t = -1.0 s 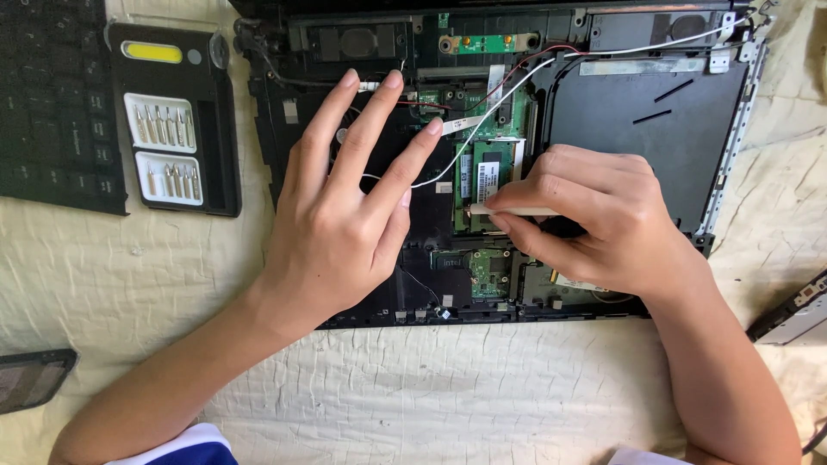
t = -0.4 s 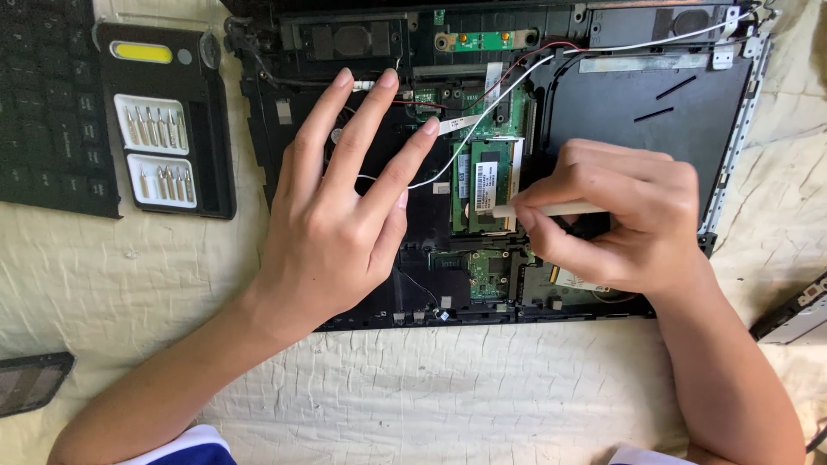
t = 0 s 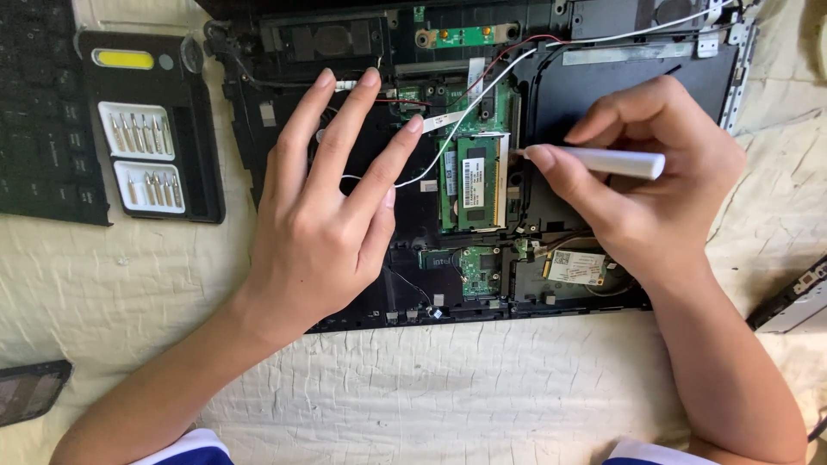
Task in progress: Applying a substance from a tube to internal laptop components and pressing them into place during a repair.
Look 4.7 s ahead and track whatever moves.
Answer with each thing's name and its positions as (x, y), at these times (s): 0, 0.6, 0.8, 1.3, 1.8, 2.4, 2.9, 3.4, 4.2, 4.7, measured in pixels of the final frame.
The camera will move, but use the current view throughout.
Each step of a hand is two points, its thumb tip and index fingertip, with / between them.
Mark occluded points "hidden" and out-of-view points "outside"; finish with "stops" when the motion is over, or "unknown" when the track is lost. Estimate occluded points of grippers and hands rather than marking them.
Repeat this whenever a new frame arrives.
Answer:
white pen-shaped tool: (592, 159) (583, 141) (578, 141) (574, 142) (573, 142) (572, 143) (573, 142) (572, 146) stops
right hand: (536, 146)/(587, 141) (550, 124)/(552, 135) (548, 127)/(544, 139) (548, 130)/(541, 138) (547, 130)/(541, 137) (543, 133)/(539, 141) (545, 133)/(541, 141) (539, 135)/(539, 146) (538, 139)/(538, 147) (538, 143)/(539, 150)

